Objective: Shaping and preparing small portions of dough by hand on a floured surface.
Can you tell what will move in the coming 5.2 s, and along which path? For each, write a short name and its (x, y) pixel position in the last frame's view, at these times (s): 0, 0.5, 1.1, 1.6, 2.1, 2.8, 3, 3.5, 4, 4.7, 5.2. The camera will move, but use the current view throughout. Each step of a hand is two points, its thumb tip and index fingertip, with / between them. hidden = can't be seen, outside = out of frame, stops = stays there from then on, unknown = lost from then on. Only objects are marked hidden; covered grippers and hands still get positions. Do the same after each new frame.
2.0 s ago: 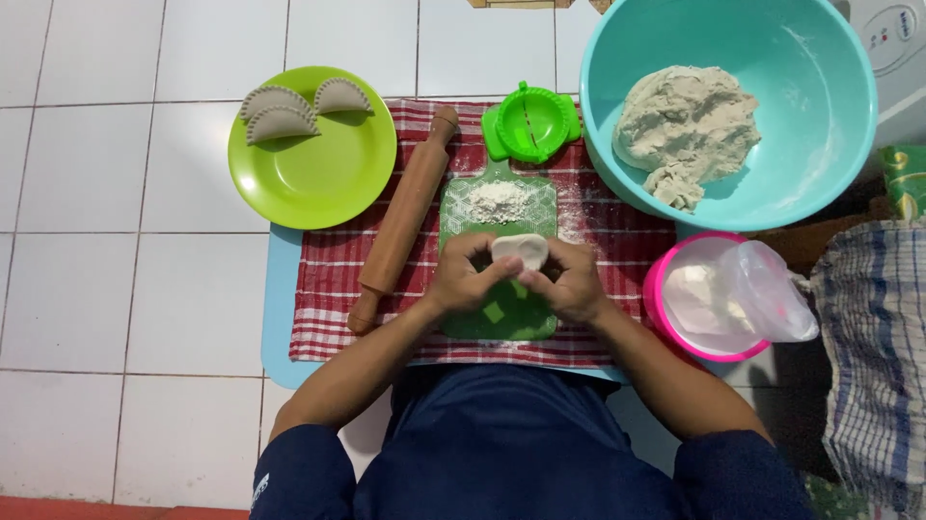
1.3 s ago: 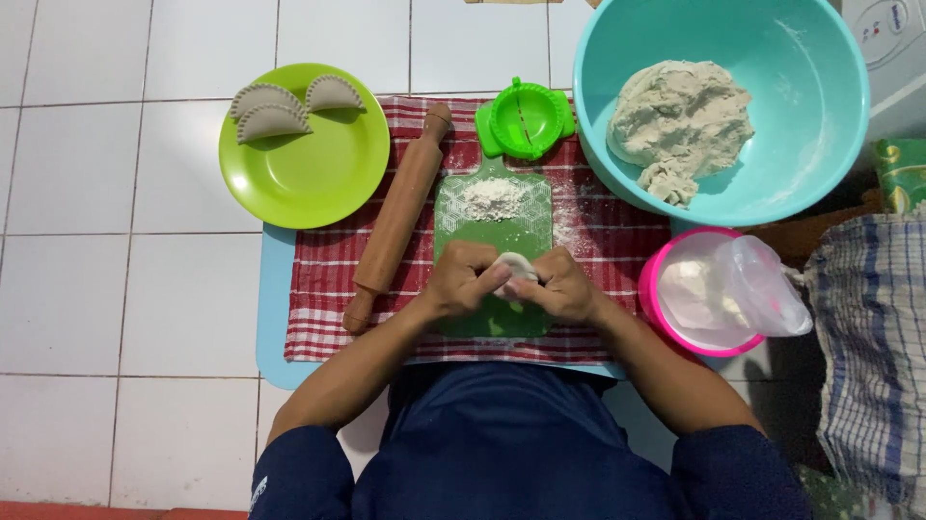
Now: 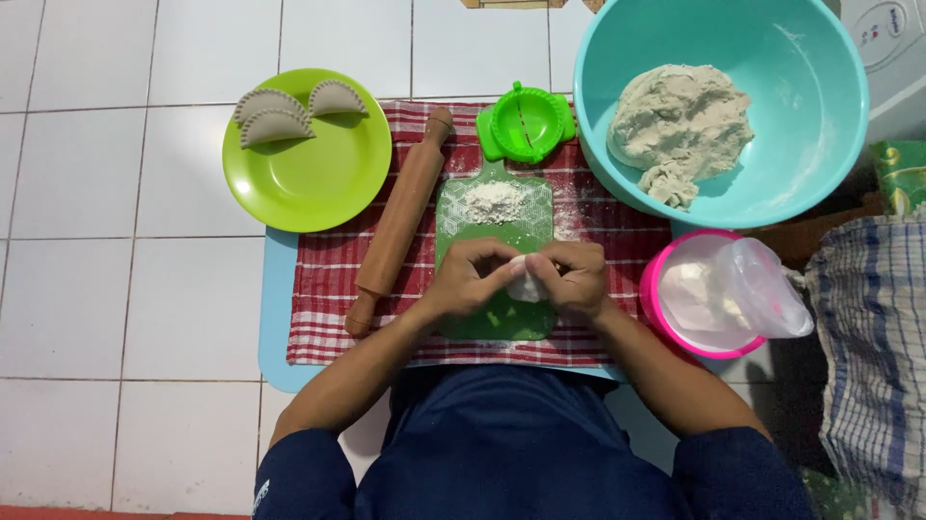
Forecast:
small piece of white dough: (525, 279) (521, 262) (528, 262) (513, 261) (509, 266) (508, 266) (515, 263) (510, 258) (517, 266) (511, 273) (519, 264)
left hand: (524, 267)/(527, 261) (513, 253)/(503, 271) (517, 257)/(518, 246) (521, 264)/(515, 252) (516, 256)/(511, 257) (513, 250)/(496, 264) (515, 250)/(519, 245) (507, 250)/(494, 260) (516, 265)/(506, 267) (522, 274)/(507, 304) (511, 254)/(497, 303)
right hand: (525, 256)/(532, 280) (516, 271)/(536, 291) (526, 250)/(526, 265) (513, 269)/(512, 263) (517, 259)/(519, 267) (517, 257)/(511, 266) (522, 255)/(519, 263) (512, 262)/(511, 267) (520, 264)/(527, 273) (521, 266)/(534, 299) (510, 269)/(526, 288)

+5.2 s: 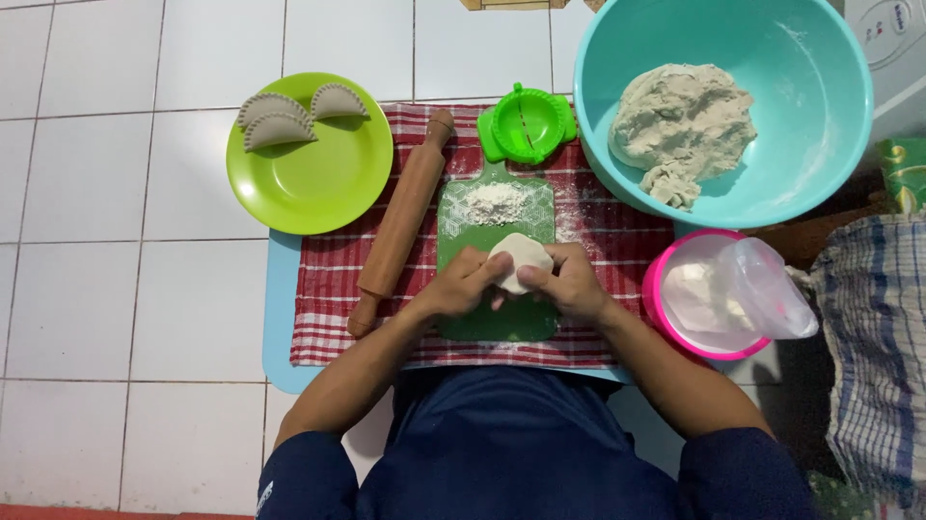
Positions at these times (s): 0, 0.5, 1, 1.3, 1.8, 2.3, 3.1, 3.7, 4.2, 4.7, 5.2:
small piece of white dough: (519, 261) (512, 270) (515, 265) (515, 267) (514, 268) (524, 267) (510, 253) (511, 246) (517, 246) (520, 227) (516, 236)
left hand: (511, 251)/(498, 301) (512, 261)/(503, 274) (513, 256)/(494, 281) (518, 265)/(512, 252) (512, 264)/(496, 290) (512, 253)/(491, 291) (501, 241)/(502, 241) (510, 251)/(505, 223) (511, 250)/(504, 228) (504, 258)/(505, 223) (526, 277)/(508, 227)
right hand: (510, 266)/(527, 286) (525, 256)/(536, 289) (510, 276)/(521, 271) (513, 277)/(518, 271) (514, 259)/(522, 272) (524, 262)/(533, 282) (517, 254)/(519, 226) (537, 233)/(527, 225) (523, 253)/(527, 225) (531, 253)/(534, 213) (518, 256)/(525, 224)

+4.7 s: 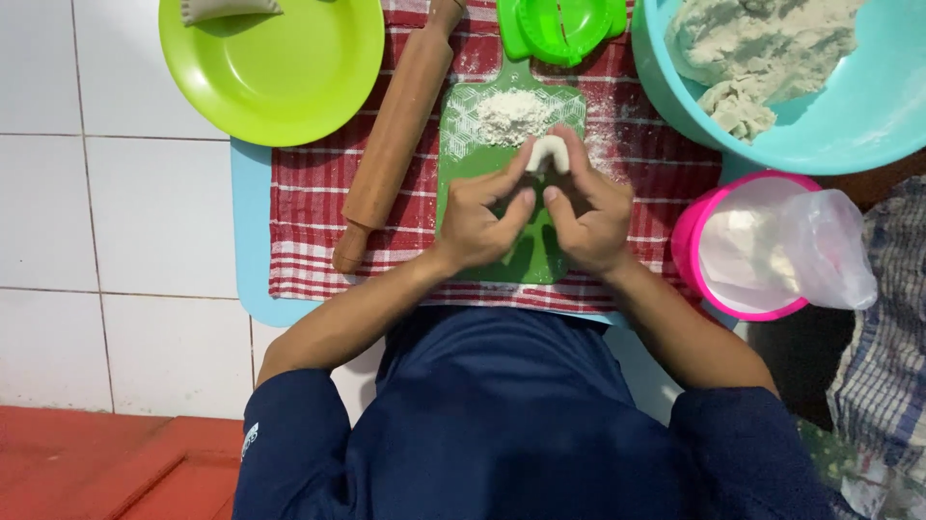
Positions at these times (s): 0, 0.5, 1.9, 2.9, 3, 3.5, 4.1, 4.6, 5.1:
small piece of white dough: (548, 152) (544, 164) (547, 204) (533, 209) (532, 212) (523, 202) (534, 224) (539, 216) (537, 210)
left hand: (525, 190)/(531, 145) (550, 216)/(536, 151) (555, 226)/(538, 139) (550, 229)/(548, 168) (553, 236)/(551, 177) (544, 221)/(545, 150) (537, 214)/(548, 154) (537, 198)/(541, 180) (551, 227)/(554, 168)
right hand: (556, 184)/(569, 135) (543, 189)/(558, 149) (515, 206)/(536, 177) (538, 236)/(528, 178) (531, 237)/(525, 173) (506, 224)/(515, 178) (511, 219)/(508, 181) (511, 222)/(527, 181) (517, 215)/(527, 184)

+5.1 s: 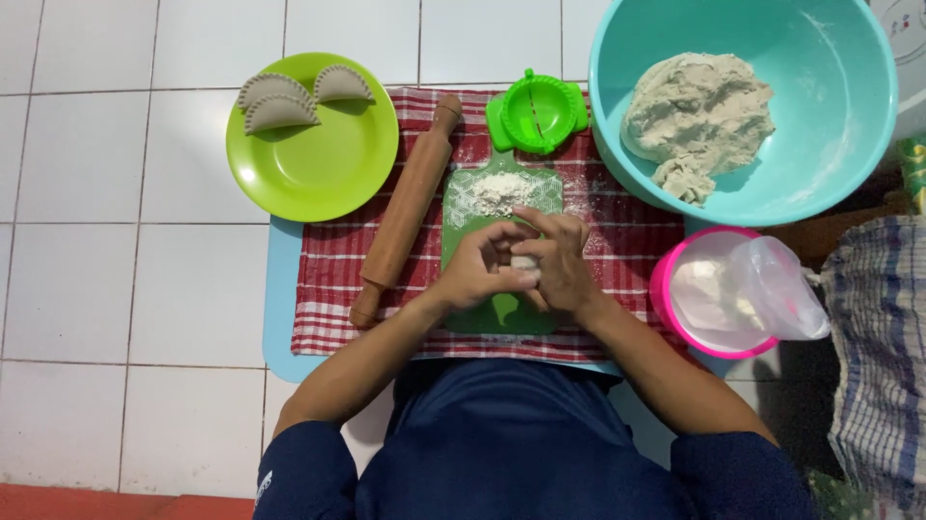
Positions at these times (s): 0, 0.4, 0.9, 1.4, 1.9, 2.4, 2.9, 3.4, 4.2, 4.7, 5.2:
small piece of white dough: (524, 264) (516, 262) (518, 270) (511, 273) (504, 275) (496, 278) (504, 264) (514, 250) (524, 278) stops
left hand: (536, 277)/(536, 230) (530, 275)/(533, 222) (527, 266)/(534, 227) (517, 259)/(520, 255) (496, 240)/(494, 269) (504, 240)/(522, 237) (528, 280)/(538, 241) (530, 258)/(537, 249) (530, 272)/(535, 231) (532, 293)/(525, 233) (538, 279)/(527, 225)
right hand: (508, 270)/(515, 244) (507, 276)/(505, 244) (500, 283)/(504, 247) (502, 265)/(499, 241) (484, 293)/(489, 256) (483, 287)/(494, 256) (501, 274)/(501, 242) (510, 260)/(517, 226) (504, 279)/(498, 246) (518, 294)/(509, 242) (511, 278)/(505, 245)

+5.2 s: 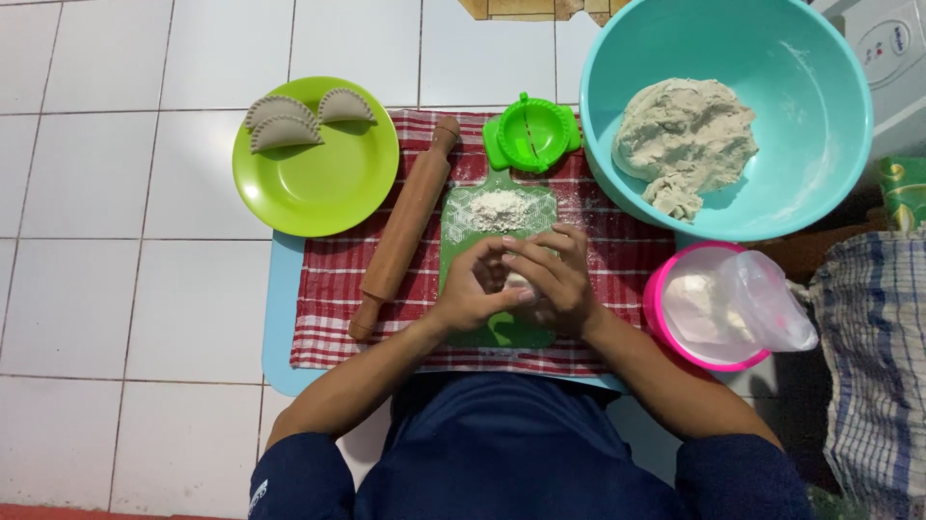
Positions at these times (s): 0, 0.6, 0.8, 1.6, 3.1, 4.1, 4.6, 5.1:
small piece of white dough: (521, 286) (527, 287) (528, 295) (512, 282) (513, 282) (518, 286) (520, 257) (519, 255)
left hand: (534, 292)/(523, 240) (527, 294)/(528, 274) (526, 285)/(527, 278) (532, 294)/(524, 270) (528, 298)/(523, 255) (520, 271)/(523, 260) (515, 268)/(513, 235) (514, 264)/(514, 243)
right hand: (508, 290)/(502, 259) (501, 289)/(515, 266) (498, 287)/(497, 264) (502, 288)/(497, 256) (510, 298)/(503, 261) (503, 284)/(500, 261) (522, 268)/(524, 250) (517, 268)/(520, 249)

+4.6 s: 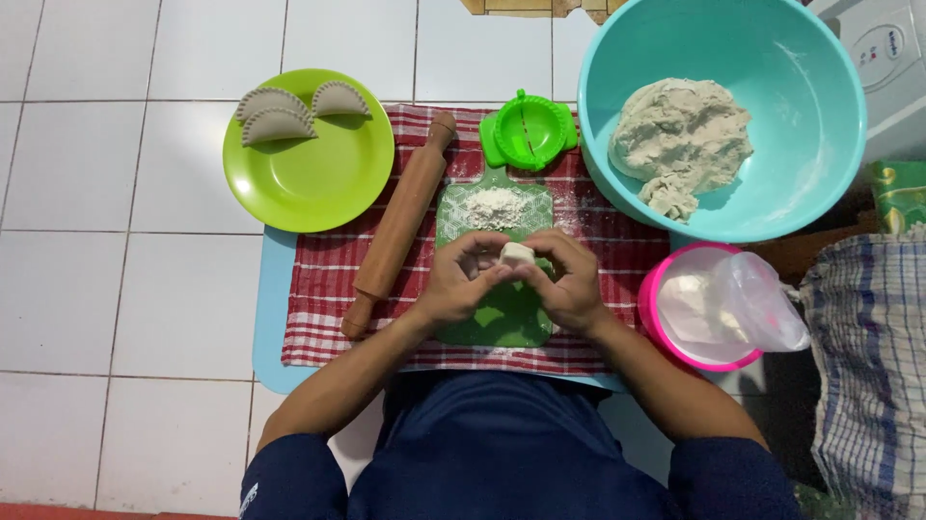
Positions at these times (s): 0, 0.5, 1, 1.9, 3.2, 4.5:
left hand: (511, 266)/(509, 233) (510, 262)/(510, 241) (508, 261)/(508, 242) (512, 263)/(519, 252) (508, 257)/(513, 252) (508, 260)/(498, 268)
right hand: (518, 266)/(520, 248) (513, 266)/(517, 247) (509, 265)/(514, 253) (510, 267)/(517, 266) (511, 264)/(511, 266) (509, 268)/(514, 278)

